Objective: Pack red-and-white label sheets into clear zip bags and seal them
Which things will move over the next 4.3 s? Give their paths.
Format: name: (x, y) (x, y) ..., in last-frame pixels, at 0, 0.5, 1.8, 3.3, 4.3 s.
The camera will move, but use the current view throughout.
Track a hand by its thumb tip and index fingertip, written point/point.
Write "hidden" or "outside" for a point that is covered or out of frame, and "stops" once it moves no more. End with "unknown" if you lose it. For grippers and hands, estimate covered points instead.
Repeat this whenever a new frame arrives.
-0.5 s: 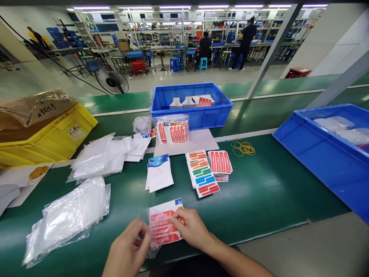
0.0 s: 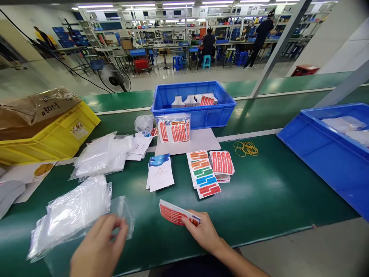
red-and-white label sheet bundle: (179, 215) (200, 214) (187, 229) (168, 209) (170, 228)
clear zip bag: (112, 221) (151, 221) (152, 223) (168, 207) (169, 227)
left hand: (125, 224)/(118, 230) (172, 220)/(170, 228) (175, 220)/(175, 225) (157, 198)/(157, 197) (169, 204)/(168, 209)
right hand: (183, 218)/(179, 216) (203, 217)/(198, 211) (188, 231)/(183, 228) (174, 195)/(172, 197) (172, 210)/(169, 211)

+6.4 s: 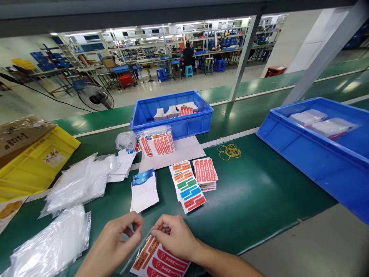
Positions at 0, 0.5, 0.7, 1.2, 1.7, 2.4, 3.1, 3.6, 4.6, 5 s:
red-and-white label sheet bundle: (161, 260) (159, 253) (158, 254) (157, 246) (160, 250) (157, 147) stops
clear zip bag: (158, 258) (157, 251) (157, 252) (155, 243) (160, 247) (157, 145) stops
white-and-blue booklet: (144, 190) (144, 190) (144, 190) (144, 190) (144, 190) (143, 190) (142, 209) (162, 199) (163, 197) (169, 231)
multicolour label sheet: (188, 185) (188, 185) (188, 185) (188, 185) (188, 185) (188, 185) (184, 183) (155, 210) (152, 208) (152, 214)
red-and-white label sheet: (205, 170) (205, 170) (205, 170) (205, 170) (205, 170) (205, 170) (205, 170) (205, 170) (203, 170) (156, 211)
left hand: (142, 226)/(139, 234) (146, 237)/(144, 246) (146, 238)/(146, 244) (138, 245)/(138, 251) (144, 232)/(146, 234) (105, 200)/(111, 196) (132, 201)/(140, 195) (142, 204)/(155, 198) (142, 206)/(149, 199) (147, 207)/(155, 199)
right hand: (152, 232)/(153, 234) (154, 229)/(154, 229) (157, 230)/(156, 235) (159, 228)/(156, 233) (151, 229)/(150, 234) (141, 219)/(135, 193) (193, 218)/(179, 193) (166, 237)/(161, 199) (212, 183)/(205, 179) (176, 226)/(167, 219)

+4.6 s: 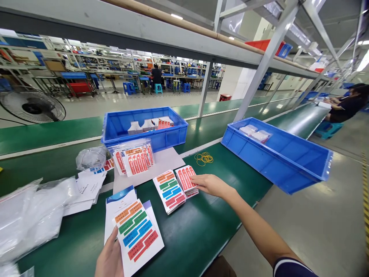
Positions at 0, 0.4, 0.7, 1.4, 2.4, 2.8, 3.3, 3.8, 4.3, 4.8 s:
white-and-blue booklet: (148, 215) (159, 251) hidden hidden hidden hidden hidden hidden hidden hidden
red-and-white label sheet: (187, 178) (148, 226) (133, 259) (134, 273) (131, 275) (142, 276) (142, 276) (142, 276) (170, 240) (190, 263)
clear zip bag: hidden hidden hidden outside outside (115, 253) (129, 243) outside outside outside
left hand: (126, 230)/(131, 222) (134, 229)/(140, 220) (138, 253)/(144, 239) outside outside (145, 268)/outside (144, 274)/outside outside outside (166, 260)/(168, 271)
right hand: (196, 188)/(190, 185) (171, 235)/(162, 231) (158, 250)/(151, 229) (137, 275)/(131, 273) (144, 257)/(145, 223) (145, 261)/(142, 274) (146, 266)/outside (150, 265)/(148, 274) (184, 233)/(177, 231) (198, 254)/(191, 254)

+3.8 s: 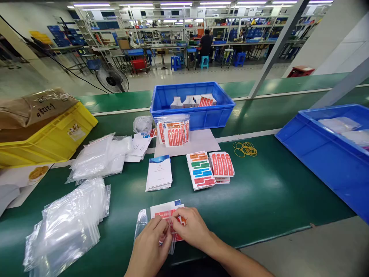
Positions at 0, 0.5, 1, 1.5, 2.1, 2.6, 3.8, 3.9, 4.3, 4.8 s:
red-and-white label sheet: (169, 222) (195, 212) (209, 239) (208, 236) (203, 233) (187, 231) (171, 206) (170, 207) (169, 210) (170, 214)
clear zip bag: (147, 228) (155, 221) (166, 227) (166, 227) (167, 217) (172, 213) (169, 202) (167, 202) (165, 207) (166, 210)
left hand: (169, 229)/(167, 238) (158, 223)/(156, 233) (187, 222)/(186, 231) (186, 221)/(185, 228) (186, 220)/(187, 224) (183, 221)/(183, 226) (162, 199)/(163, 202) (161, 200)/(162, 205) (159, 204)/(159, 202) (159, 206)/(160, 211)
right hand: (174, 219)/(172, 225) (209, 212)/(202, 207) (217, 235)/(209, 230) (215, 230)/(208, 230) (211, 227)/(205, 228) (200, 234)/(204, 200) (179, 194)/(176, 196) (178, 196)/(175, 200) (178, 202)/(175, 197) (178, 203)/(175, 204)

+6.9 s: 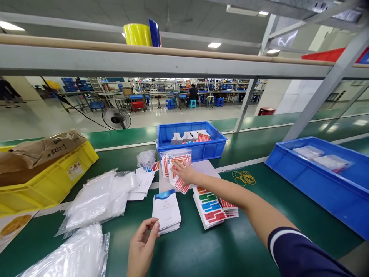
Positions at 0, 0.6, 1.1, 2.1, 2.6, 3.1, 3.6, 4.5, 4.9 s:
red-and-white label sheet: (182, 181) (184, 172) (184, 166) stops
clear zip bag: (182, 178) (184, 170) (184, 163) stops
white-and-blue booklet: (167, 209) (167, 209) (167, 209) (166, 217) (195, 247) (181, 235) (177, 230) (176, 225) (172, 237)
multicolour label sheet: (210, 205) (210, 205) (210, 205) (210, 205) (210, 205) (210, 205) (209, 202) (206, 216) (185, 233)
left hand: (159, 224)/(159, 221) (161, 225)/(160, 223) (161, 224)/(160, 222) (143, 220)/(140, 219) (181, 234)/(182, 222) (180, 234)/(174, 218) (175, 229)/(169, 217) (171, 223)/(169, 214) (186, 234)/(173, 218)
right hand: (182, 182)/(171, 169) (194, 168)/(198, 166) (179, 154)/(179, 153) (165, 239)/(157, 226) (180, 265)/(176, 229) (211, 189)/(211, 186) (211, 187)/(210, 184) (209, 198)/(212, 196) (202, 207)/(203, 195)

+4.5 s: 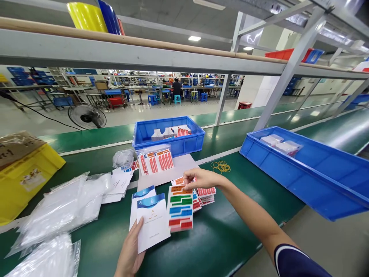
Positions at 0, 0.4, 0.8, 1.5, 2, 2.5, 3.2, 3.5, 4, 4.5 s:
white-and-blue booklet: (153, 222) (147, 233) (149, 233) (150, 231) (154, 232) hidden hidden hidden hidden hidden
multicolour label sheet: (180, 208) (163, 227) (162, 227) (164, 227) (168, 226) hidden hidden hidden hidden hidden
red-and-white label sheet: (206, 190) (206, 190) (203, 183) (204, 183) (194, 193) (157, 247) (148, 266) (149, 266) (152, 264) (154, 256)
left hand: (148, 220)/(147, 212) (160, 228)/(151, 215) (160, 228)/(150, 216) (161, 228)/(151, 217) (161, 224)/(156, 215) (152, 263)/(163, 248) outside outside (54, 271)/outside (68, 275)/outside
right hand: (183, 191)/(186, 188) (176, 200)/(177, 188) (211, 197)/(206, 187) (209, 195)/(212, 196) (201, 207)/(195, 203) (169, 255)/(167, 220) (160, 262)/(155, 266) (161, 258)/(155, 265) (162, 257)/(158, 265) (165, 241)/(170, 215)

